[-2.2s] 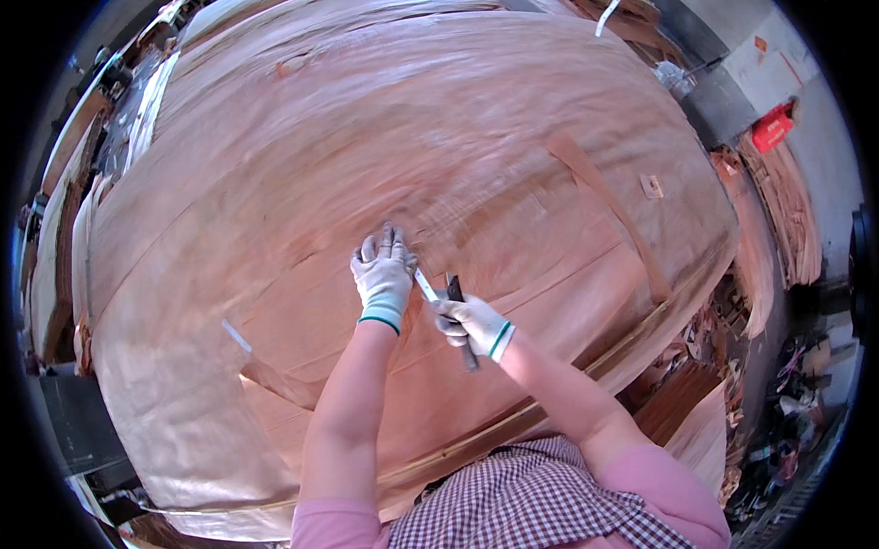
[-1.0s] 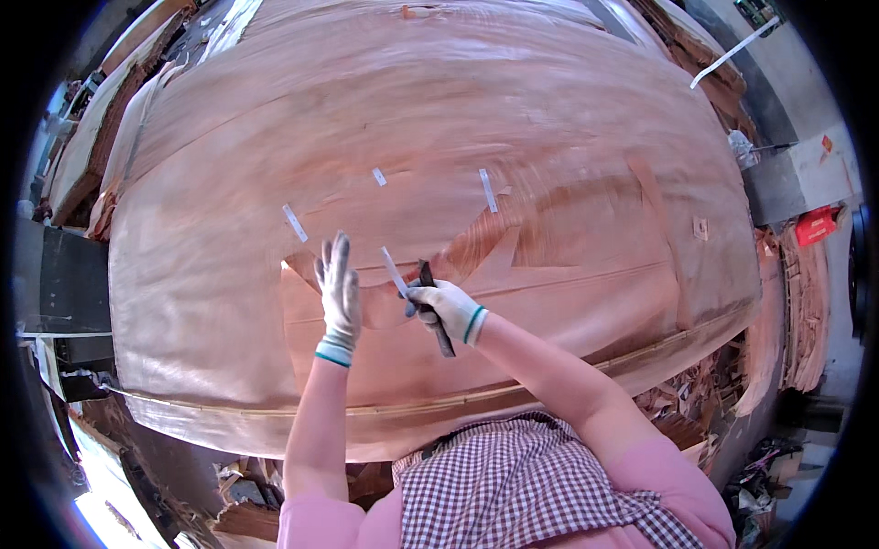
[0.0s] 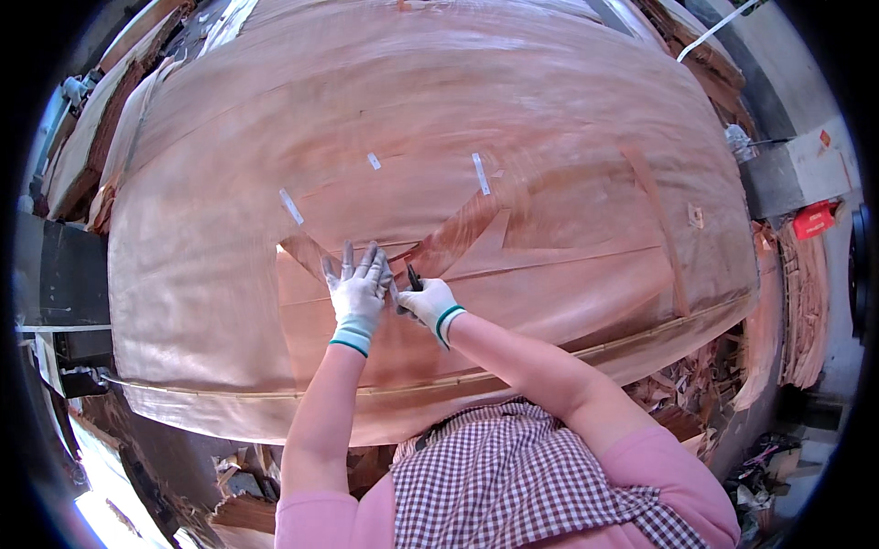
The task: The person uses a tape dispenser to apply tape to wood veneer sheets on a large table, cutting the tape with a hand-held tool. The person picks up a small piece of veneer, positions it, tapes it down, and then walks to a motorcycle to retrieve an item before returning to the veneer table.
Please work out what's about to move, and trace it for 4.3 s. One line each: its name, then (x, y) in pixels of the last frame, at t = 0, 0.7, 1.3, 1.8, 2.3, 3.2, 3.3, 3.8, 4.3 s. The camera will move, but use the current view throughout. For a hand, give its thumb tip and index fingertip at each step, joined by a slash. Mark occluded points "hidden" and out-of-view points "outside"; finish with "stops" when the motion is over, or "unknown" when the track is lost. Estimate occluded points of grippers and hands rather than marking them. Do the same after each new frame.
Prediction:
black-handled knife: (418, 290) (574, 292) (679, 291) (716, 214) (735, 260) (757, 348) (762, 352) (778, 383) (760, 424)
white tape strip: (393, 288) (420, 259) (446, 232) (446, 232) (446, 232) (446, 232) hidden hidden hidden
small pinkish rectangular packet: (695, 217) (695, 217) (695, 217) (695, 217) (695, 175) (737, 339) (744, 338) (772, 364) (758, 410)
left hand: (382, 278)/(380, 251) (434, 253)/(429, 214) (462, 264)/(459, 237) (514, 322)/(495, 305) (494, 373)/(477, 360) (743, 341)/(739, 321) (748, 341)/(747, 328) (777, 362)/(777, 362) (770, 395)/(767, 398)
right hand: (396, 296)/(401, 302) (442, 228)/(452, 229) (681, 263)/(672, 261) (714, 211)/(713, 203) (701, 174)/(697, 170) (753, 349)/(750, 347) (759, 351)/(756, 347) (779, 382)/(777, 376) (765, 416)/(763, 414)

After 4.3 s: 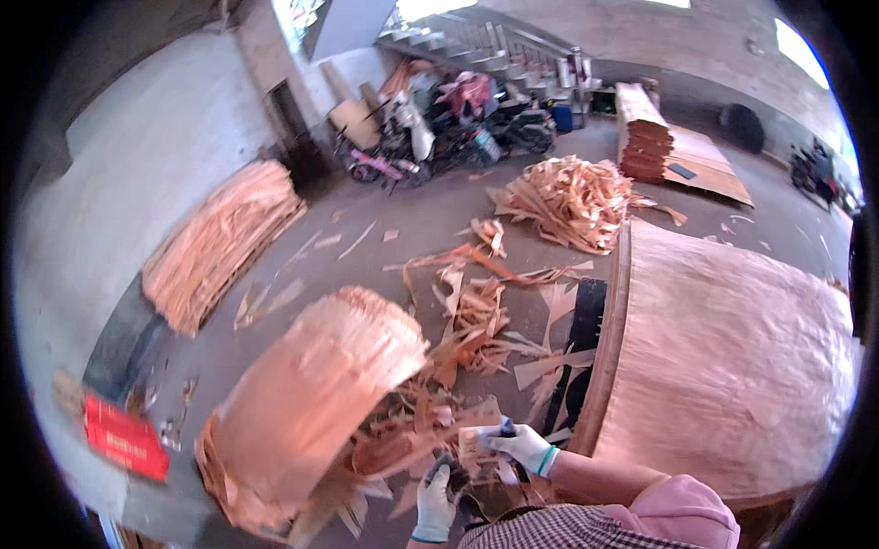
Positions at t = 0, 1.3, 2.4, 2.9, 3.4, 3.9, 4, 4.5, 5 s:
black-handled knife: (508, 436) (463, 211) hidden (432, 165) (443, 148) hidden hidden hidden hidden
small pinkish rectangular packet: (478, 445) (461, 209) (485, 158) (499, 138) (500, 124) (487, 115) (484, 114) hidden hidden
left hand: (443, 471)/(448, 461) (464, 222)/(459, 215) (422, 208)/(418, 214) (438, 165)/(436, 168) (448, 147)/(446, 151) (455, 140)/(454, 144) (455, 138)/(454, 143) (470, 138)/(470, 142) (500, 137)/(502, 141)
right hand: (488, 444)/(484, 444) (460, 201)/(461, 203) (484, 152)/(485, 154) (498, 132)/(498, 133) (500, 119)/(499, 119) (488, 111)/(487, 112) (486, 111)/(484, 111) (474, 116)/(473, 117) (466, 117)/(466, 118)

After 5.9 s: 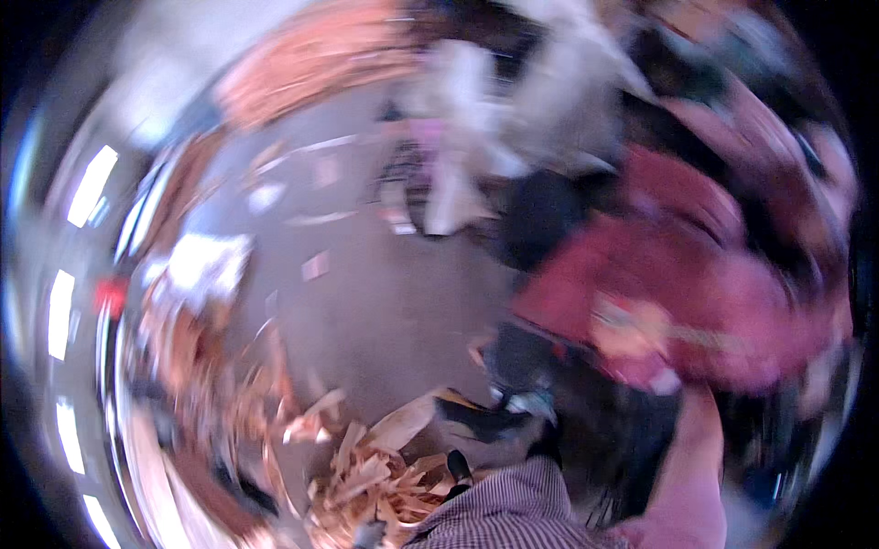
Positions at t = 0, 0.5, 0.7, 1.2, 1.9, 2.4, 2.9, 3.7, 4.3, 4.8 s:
black-handled knife: hidden hidden hidden (318, 491) (234, 418) (249, 388) (226, 381) (177, 386) (148, 387) (134, 401)
red quilted scooter cover: (680, 302) (760, 320) (757, 324) (647, 367) hidden hidden hidden hidden hidden hidden
left hand: (384, 515)/(387, 520) (384, 443)/(383, 447) (375, 446)/(375, 450) (322, 489)/(331, 486) (254, 462)/(258, 458) (254, 497)/(262, 498) (188, 458)/(188, 455) (180, 449)/(182, 451) (138, 414)/(139, 413) (133, 428)/(134, 428)
right hand: (685, 327)/(679, 319) (683, 313)/(702, 315) (690, 339)/(695, 337) (414, 500)/(418, 490) (238, 427)/(241, 427) (252, 394)/(258, 389) (224, 388)/(233, 384) (175, 389)/(180, 386) (147, 389)/(149, 389) (134, 403)/(135, 405)

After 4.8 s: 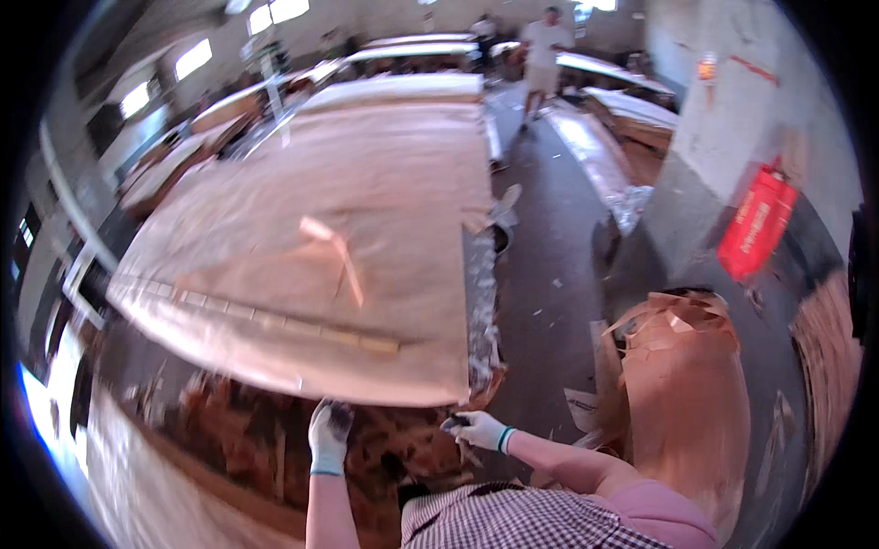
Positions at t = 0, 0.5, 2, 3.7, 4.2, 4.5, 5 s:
black-handled knife: (457, 420) (376, 278) (303, 250) (739, 481) (730, 415) (723, 390) (540, 274)
wide veneer offcut: (275, 274) (275, 274) (266, 284) (706, 399) (688, 412) (685, 373) hidden
narrow veneer strip: (339, 250) (339, 250) (284, 241) hidden hidden hidden hidden
long bamboo stick: (240, 310) (240, 310) (240, 310) (240, 310) (240, 310) (240, 310) (256, 293)
left hand: (328, 408)/(329, 399) (295, 296)/(285, 281) (286, 293)/(278, 286) (573, 381)/(576, 386) (445, 335)/(437, 320) (381, 376)/(364, 366) (396, 305)/(390, 307)
right hand: (453, 429)/(446, 426) (367, 284)/(378, 275) (310, 252)/(314, 250) (736, 470)/(731, 472) (715, 461)/(712, 469) (719, 390)/(720, 397) (540, 281)/(534, 280)

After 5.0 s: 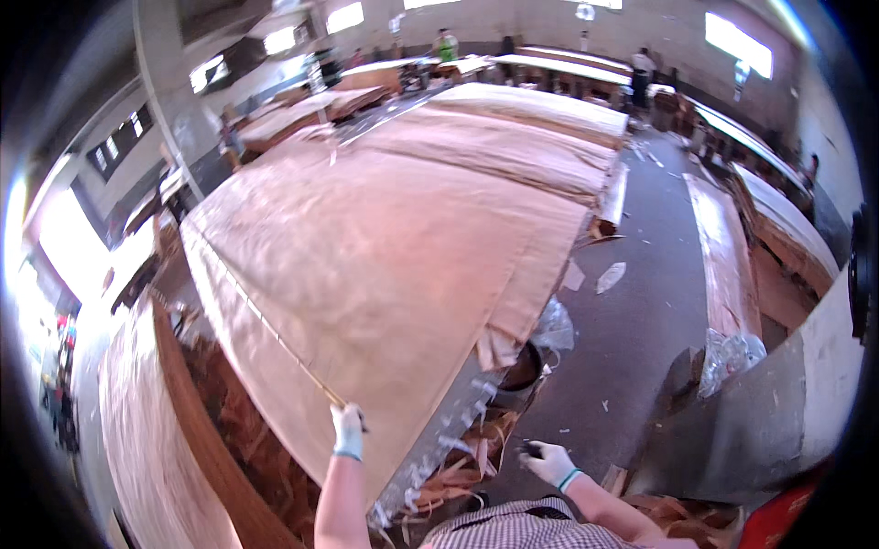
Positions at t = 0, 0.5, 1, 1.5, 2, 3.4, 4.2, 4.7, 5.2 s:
black-handled knife: (532, 449) (577, 346) (615, 287) (601, 282) (583, 424) hidden hidden hidden hidden
long bamboo stick: (261, 316) (390, 276) (463, 250) (454, 188) (533, 402) hidden hidden outside hidden
large thin veneer sheet: (350, 281) (350, 281) (350, 281) (334, 283) (326, 308) (174, 485) (148, 490) (159, 491) (173, 499)
left hand: (355, 407)/(350, 404) (565, 376)/(572, 366) (495, 303)/(475, 289) (464, 253)/(460, 253) (495, 278)/(491, 276) unknown
right hand: (523, 458)/(521, 449) (580, 359)/(570, 357) (612, 299)/(609, 298) (600, 287)/(600, 283) (582, 431)/(585, 425) (357, 510)/(345, 524) (242, 539)/(244, 535) outside outside

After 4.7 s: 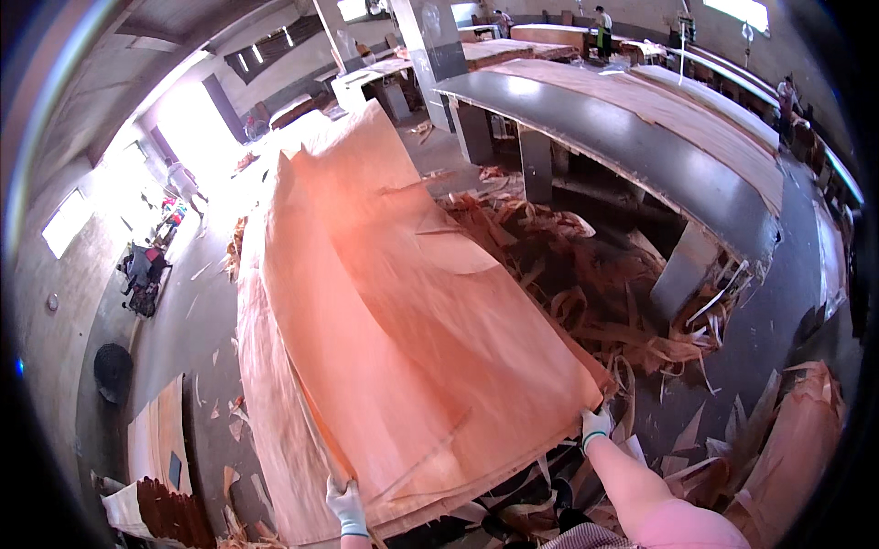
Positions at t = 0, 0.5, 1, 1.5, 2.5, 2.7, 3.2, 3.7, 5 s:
black-handled knife: hidden hidden hidden hidden hidden (600, 408) (549, 502) (497, 524) hidden
long bamboo stick: (319, 439) (369, 537) hidden hidden hidden hidden (374, 544) (374, 544) (590, 355)
large thin veneer sheet: (398, 316) (404, 334) (399, 334) (425, 349) (430, 394) (428, 395) (413, 380) (351, 385) (351, 385)
left hand: (350, 482)/(337, 471) (350, 492)/(349, 492) (347, 511)/(337, 513) (344, 502)/(338, 502) (361, 526)/(348, 520) (363, 530)/(350, 517) (417, 460)/(395, 454) (333, 547)/(326, 548) outside
right hand: (583, 408)/(587, 402) (578, 387)/(580, 390) (587, 393)/(590, 394) (581, 390)/(585, 392) (596, 392)/(595, 396) (606, 394)/(602, 398) (546, 501)/(549, 507) (487, 527)/(490, 530) (633, 540)/(636, 538)

